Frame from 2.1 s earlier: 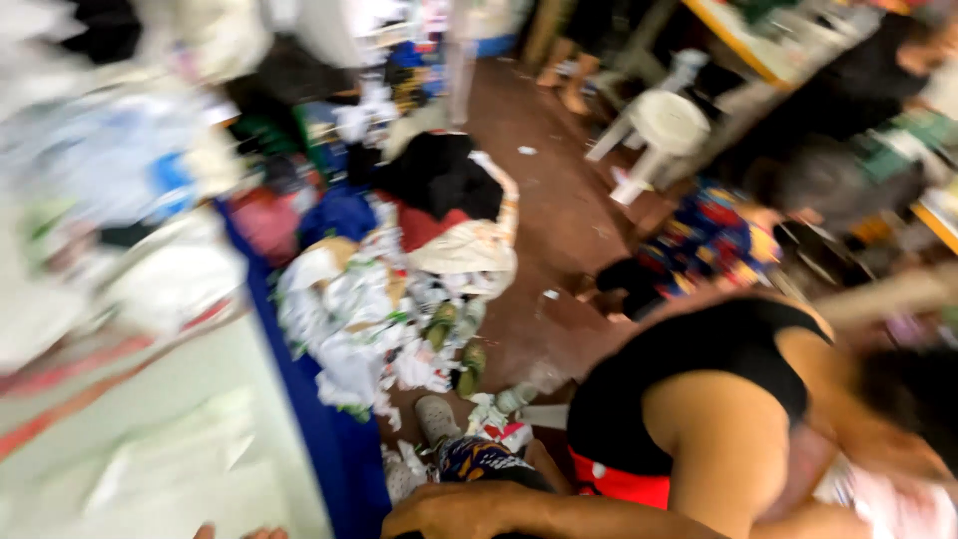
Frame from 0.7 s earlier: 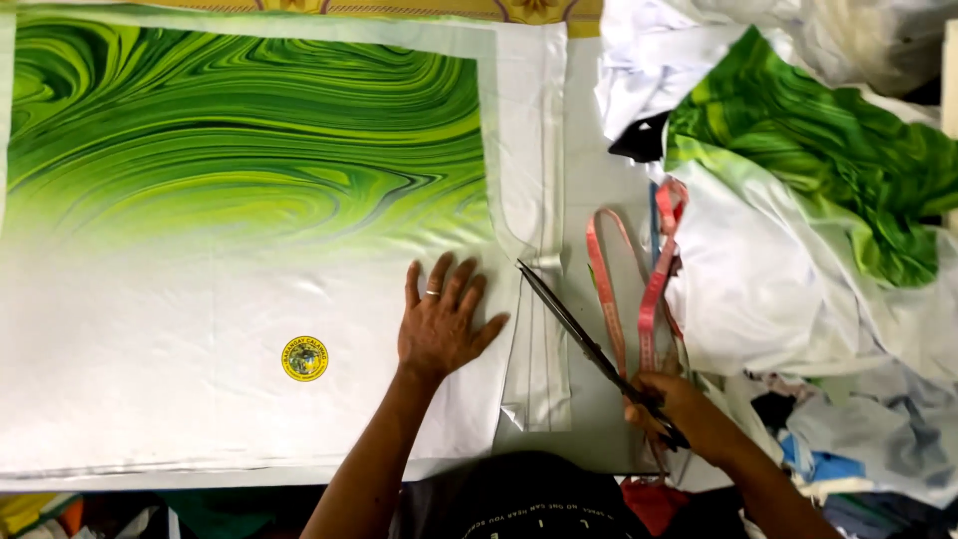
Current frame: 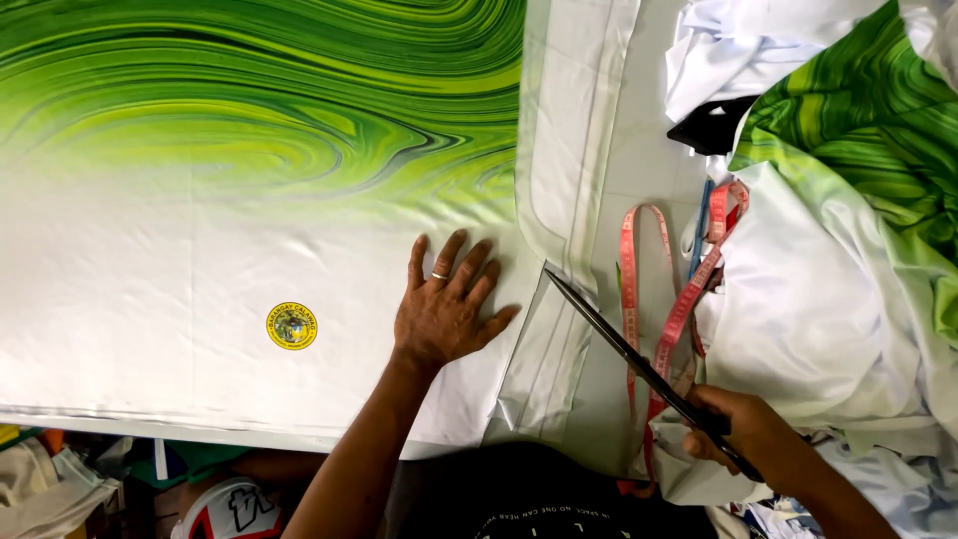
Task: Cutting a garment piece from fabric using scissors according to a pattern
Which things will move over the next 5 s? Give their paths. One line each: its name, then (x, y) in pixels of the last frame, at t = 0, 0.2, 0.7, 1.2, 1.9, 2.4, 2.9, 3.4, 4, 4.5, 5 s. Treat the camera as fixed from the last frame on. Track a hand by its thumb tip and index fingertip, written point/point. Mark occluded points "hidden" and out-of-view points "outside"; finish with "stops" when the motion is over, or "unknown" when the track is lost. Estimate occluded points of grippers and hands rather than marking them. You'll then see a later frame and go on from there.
large black scissors: (653, 377) (628, 356) (600, 327) (595, 336) (530, 295) (524, 284) (518, 267) (516, 223) (511, 138) (516, 96) (518, 58)
right hand: (670, 438)/(689, 434) (643, 416)/(669, 408) (613, 389)/(635, 372) (590, 395)/(631, 389) (505, 349)/(540, 365) (488, 331)/(526, 356) (483, 302)/(511, 332) (480, 254)/(506, 288) (476, 175)/(503, 223) (473, 133)/(510, 180) (471, 94)/(510, 142)

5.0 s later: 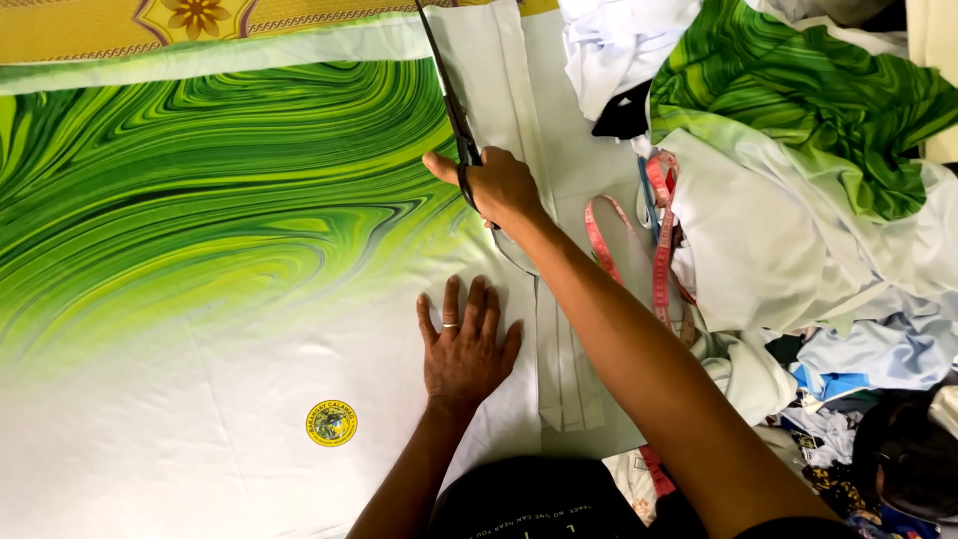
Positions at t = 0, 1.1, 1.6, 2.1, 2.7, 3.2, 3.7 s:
large black scissors: (457, 117) (564, 255) (548, 304) (535, 295) (528, 301) stops
wide white fabric offcut: (512, 135) (571, 207) stops
left hand: (518, 324)/(492, 292) (535, 311)/(503, 289) (509, 299)/(507, 293) stops
right hand: (428, 160)/(473, 186) (553, 313)/(585, 315) (553, 373)/(591, 362) (540, 360)/(573, 354) (520, 359)/(555, 365) (518, 358)/(553, 367) (512, 355)/(543, 365)

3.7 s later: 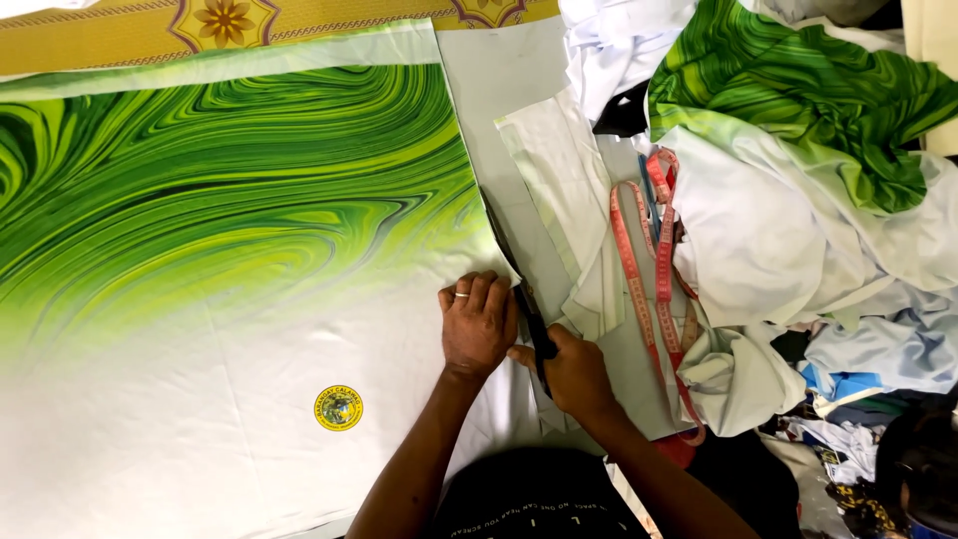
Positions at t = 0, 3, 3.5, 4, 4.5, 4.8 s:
large black scissors: (525, 296) (593, 285) (647, 422) (629, 426) (636, 444) (628, 422)
left hand: (511, 289)/(508, 286) outside (553, 485)/(537, 479) (546, 471)/(537, 475) (535, 463)/(546, 457) (531, 458)/(539, 462)
right hand: (514, 347)/(545, 358) (611, 293)/(617, 314) (707, 456)/(690, 437) (696, 452)/(694, 441) (699, 474)/(699, 451) (694, 453)/(690, 435)

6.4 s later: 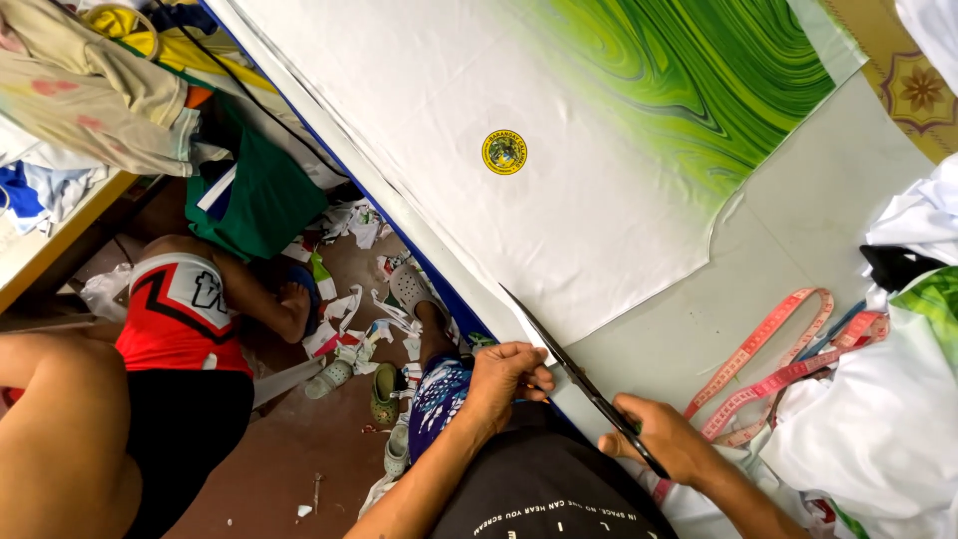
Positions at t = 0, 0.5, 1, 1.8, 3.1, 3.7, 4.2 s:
large black scissors: (585, 385) (566, 359) (561, 356) (531, 320) (521, 308) (510, 299) (511, 291)
thin white fabric strip: (542, 349) (534, 339) (508, 317) (500, 303) (440, 259) (429, 220) (426, 213)
left hand: (548, 352)/(546, 358) (545, 352)/(546, 360) (498, 302)/(495, 297) (493, 298)/(490, 300) (432, 252)/(429, 239) (434, 229)/(434, 225) (430, 225)/(432, 224)
right hand: (590, 439)/(630, 435) (574, 406)/(606, 408) (577, 411)/(595, 417) (549, 373)/(576, 379) (532, 343)/(552, 363) (511, 351)/(545, 355) (514, 345)/(566, 332)

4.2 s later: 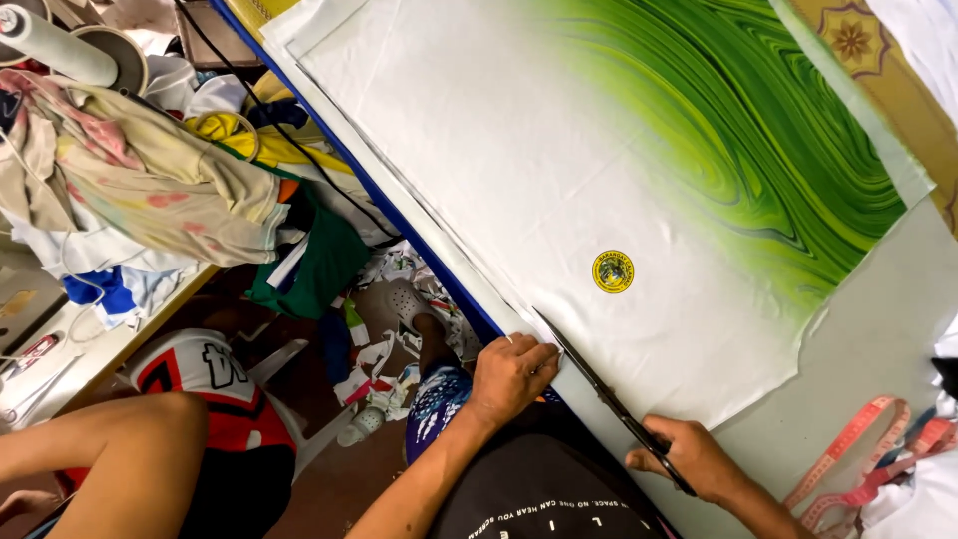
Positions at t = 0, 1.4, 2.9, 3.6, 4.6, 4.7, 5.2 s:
large black scissors: (611, 400) (550, 328) (513, 284) (477, 239) (447, 205) (441, 201) (430, 189)
thin white fabric strip: (548, 340) (520, 320) (472, 266) (466, 256) stops
left hand: (552, 352)/(555, 353) (540, 360)/(542, 362) (485, 276)/(473, 255) (488, 275)/(474, 261) stops
right hand: (620, 458)/(671, 447) (559, 378)/(591, 377) (520, 329)/(560, 330) (485, 282)/(513, 295) (454, 238)/(485, 262) (450, 233)/(481, 258) (440, 217)/(469, 243)

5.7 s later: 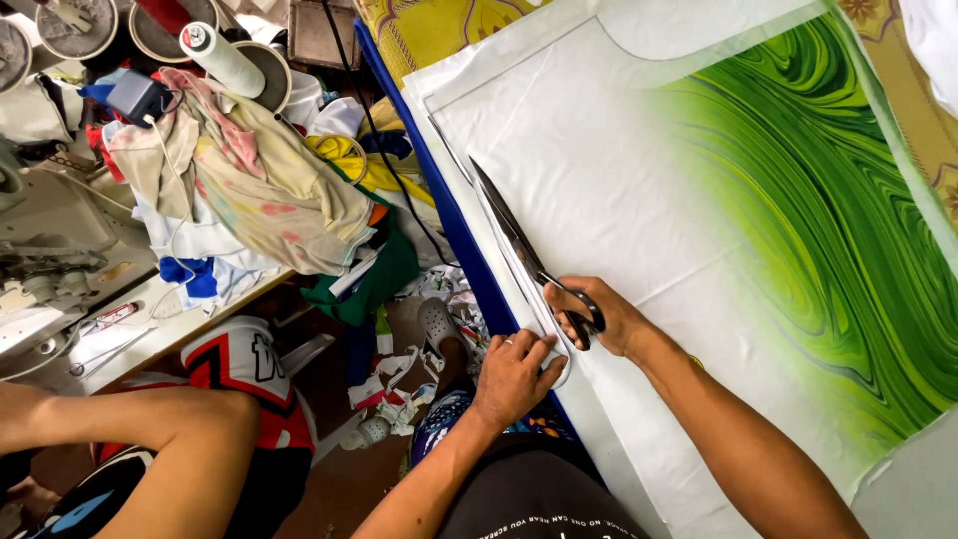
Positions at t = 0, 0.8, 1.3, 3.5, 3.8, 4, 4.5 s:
large black scissors: (531, 262) (521, 229) (512, 211) (531, 301) (524, 307) (515, 325) (449, 275)
right hand: (537, 282)/(556, 313) (525, 262)/(553, 274) (510, 246)/(554, 250) (528, 353)/(563, 347) (522, 362)/(560, 360) (503, 379)/(532, 392) (416, 307)/(420, 337)

